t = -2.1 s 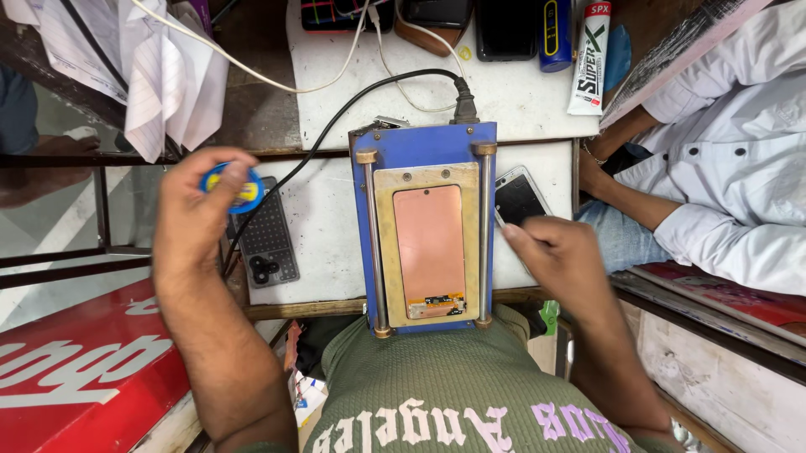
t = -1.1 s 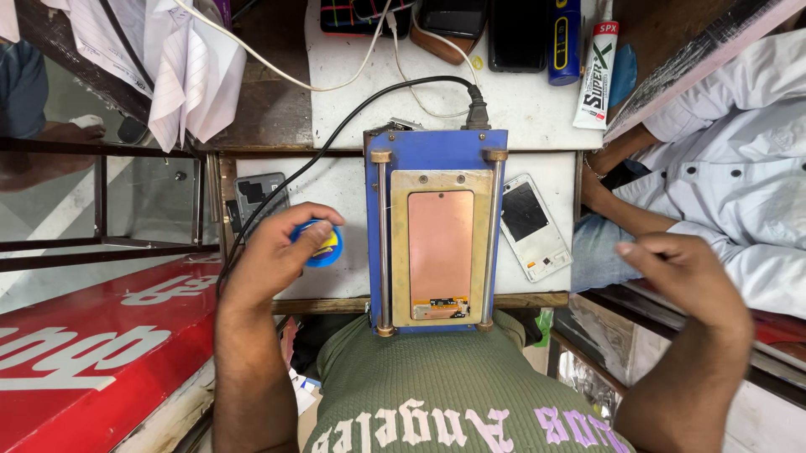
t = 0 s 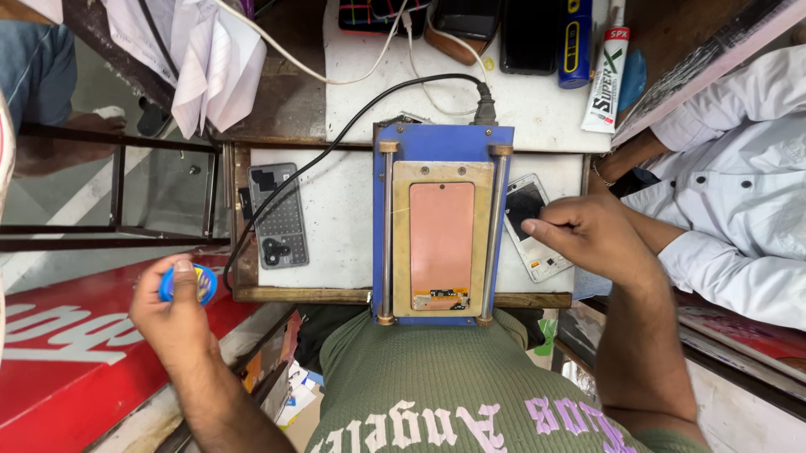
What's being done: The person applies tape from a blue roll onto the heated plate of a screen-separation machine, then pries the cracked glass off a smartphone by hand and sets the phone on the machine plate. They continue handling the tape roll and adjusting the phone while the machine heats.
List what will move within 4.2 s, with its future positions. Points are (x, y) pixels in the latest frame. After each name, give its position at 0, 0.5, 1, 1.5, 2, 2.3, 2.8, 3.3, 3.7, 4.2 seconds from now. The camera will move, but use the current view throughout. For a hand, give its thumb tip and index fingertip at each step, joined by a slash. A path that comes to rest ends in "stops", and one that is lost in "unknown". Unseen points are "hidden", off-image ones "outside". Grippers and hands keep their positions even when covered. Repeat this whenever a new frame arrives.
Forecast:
blue spool with yellow label: (189, 284) (321, 249) (247, 264) (202, 308) (351, 262) (210, 324) (332, 257) (256, 277) (279, 303) (350, 274)
left hand: (190, 258)/(186, 254) (334, 235)/(337, 233) (255, 245)/(253, 240) (195, 283)/(194, 278) (363, 247)/(369, 245) (205, 297)/(207, 295) (342, 242)/(347, 239) (258, 253)/(260, 248) (283, 284)/(289, 285) (361, 261)/(364, 261)
right hand: (535, 230)/(560, 238) (668, 280)/(687, 307) (604, 252)/(634, 267) (557, 234)/(583, 242) (696, 284)/(707, 312) (558, 231)/(588, 240) (671, 292)/(688, 326) (619, 260)/(641, 280) (650, 252)/(650, 282) (675, 299)/(675, 322)

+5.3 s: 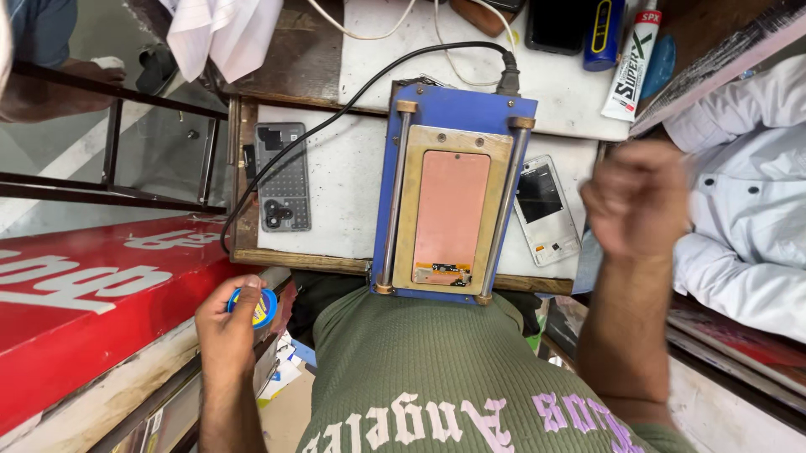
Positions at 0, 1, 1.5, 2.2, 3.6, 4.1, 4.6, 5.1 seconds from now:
blue spool with yellow label: (252, 306) (274, 248) (208, 290) (261, 254) (234, 129) (234, 127) (224, 99) (258, 86)
left hand: (256, 281)/(263, 281) (281, 230)/(285, 221) (205, 266)/(208, 263) (278, 231)/(267, 229) (257, 104)/(242, 105) (251, 102)/(239, 100) (246, 75)/(237, 70) (300, 71)/(287, 67)
right hand: (661, 161)/(629, 177) (608, 261)/(638, 278) (550, 222)/(577, 232) (604, 266)/(634, 287) (634, 169)/(664, 176) (634, 179)/(656, 188) (636, 154)/(655, 163) (680, 137)/(702, 152)

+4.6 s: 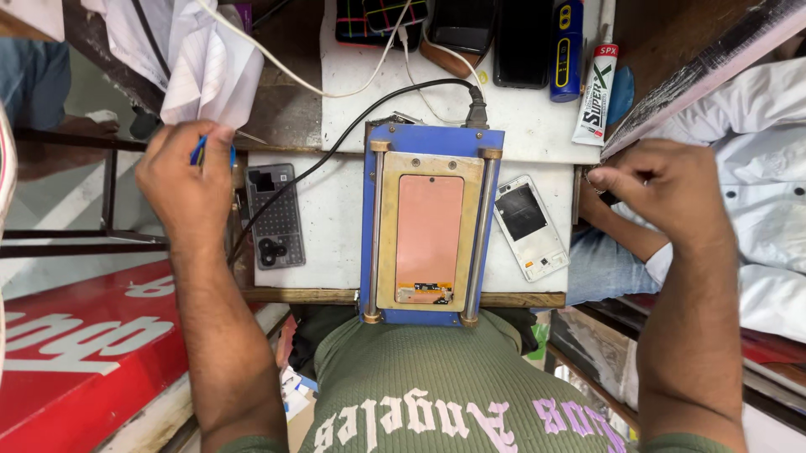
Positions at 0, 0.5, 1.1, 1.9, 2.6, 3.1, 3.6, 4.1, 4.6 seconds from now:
blue spool with yellow label: (212, 152) (243, 137) (235, 221) (227, 307) (221, 313) (316, 280) (289, 292) (277, 354) (340, 281)
left hand: (231, 128)/(222, 124) (281, 121)/(269, 117) (330, 192)/(321, 185) (230, 277)/(238, 274) (214, 284)/(221, 281) (326, 256)/(334, 258) (297, 269)/(303, 271) (280, 324)/(292, 332) (349, 260)/(358, 266)
right hand: (610, 169)/(629, 176) (650, 149)/(672, 162) (714, 139)/(726, 155) (572, 218)/(604, 229) (563, 220)/(597, 230) (663, 266)/(691, 292) (624, 272)/(645, 290) (585, 239)/(608, 251) (609, 333)/(644, 358)

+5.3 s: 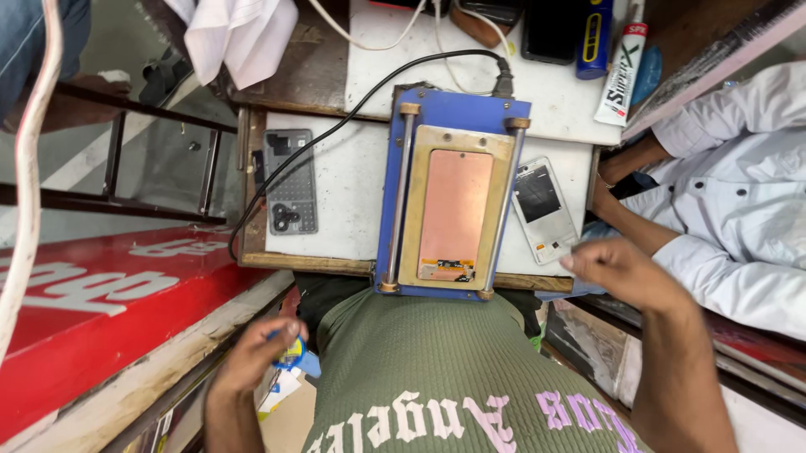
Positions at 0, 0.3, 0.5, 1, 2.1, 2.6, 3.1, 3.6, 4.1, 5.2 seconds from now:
blue spool with yellow label: (286, 349) (359, 261) (341, 306) (284, 353) (303, 336) (359, 238) (357, 215) stops
left hand: (302, 322)/(312, 334) (372, 240)/(379, 256) (354, 281)/(361, 297) (299, 328)/(310, 342) (317, 313)/(326, 329) (357, 221)/(361, 215) (393, 304)/(373, 253) (394, 285)/(383, 252) (393, 252)/(387, 227) (471, 251)/(446, 202)
right hand: (563, 258)/(602, 276) (582, 341)/(606, 367) (595, 301)/(623, 325) (565, 268)/(603, 284) (600, 289)/(628, 312) (555, 361)/(576, 374) (633, 236)/(621, 231) (600, 198)/(587, 200) (580, 197)/(590, 189) (486, 179)/(496, 170)

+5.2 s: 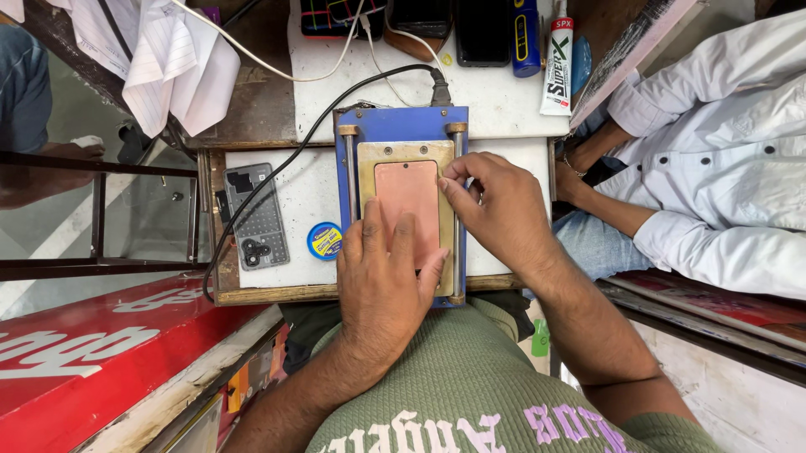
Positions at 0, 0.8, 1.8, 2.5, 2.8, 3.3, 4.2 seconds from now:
cracked phone screen with copper back: (408, 223) (342, 261) (356, 239) (323, 227) (326, 230) (318, 234) (346, 291)
yellow perforated rubber mat: (408, 220) (431, 235) (406, 210) stops
left hand: (440, 257)/(407, 213) (300, 275)/(356, 203) (312, 248)/(382, 191) (296, 252)/(335, 168) (309, 261)/(325, 170) (312, 277)/(322, 176) (362, 349)/(298, 235)
right hand: (443, 185)/(452, 175) (461, 181)/(467, 181) (461, 240)/(457, 232) (419, 289)/(425, 284) (421, 284)/(430, 286) (443, 269)/(447, 262) (472, 266)/(466, 269)

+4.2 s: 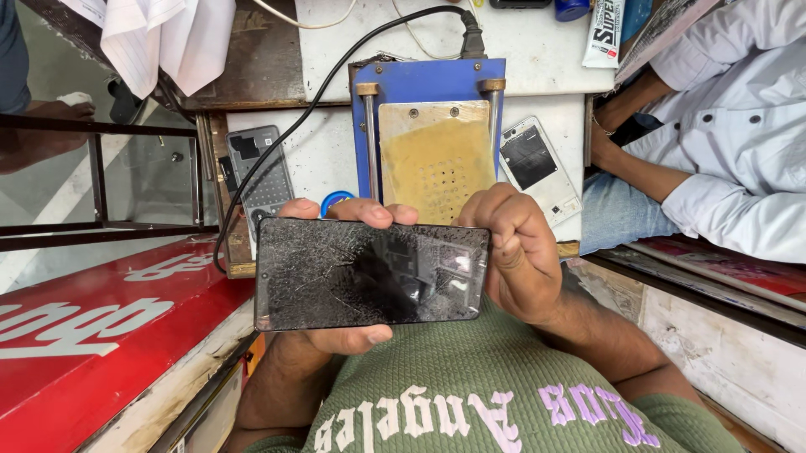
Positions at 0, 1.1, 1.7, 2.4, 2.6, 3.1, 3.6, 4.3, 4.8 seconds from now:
cracked phone screen with copper back: (373, 273) (352, 276) (351, 259) (355, 263) (357, 267) (361, 269) (355, 269) (355, 266) (373, 259)
left hand: (388, 330)/(316, 210) (375, 331)/(293, 213) (362, 317)/(290, 192) (360, 322)/(298, 189) (364, 324)/(302, 193) (363, 327)/(309, 198) (361, 322)/(300, 187) (356, 326)/(302, 194) (378, 319)/(320, 205)
right hand: (505, 242)/(496, 243) (499, 241)/(490, 229) (485, 235)/(487, 212) (488, 247)/(489, 221) (484, 244)/(489, 225) (485, 254)/(494, 249) (480, 273)/(485, 275) (480, 237)/(484, 230) (489, 240)/(486, 180)

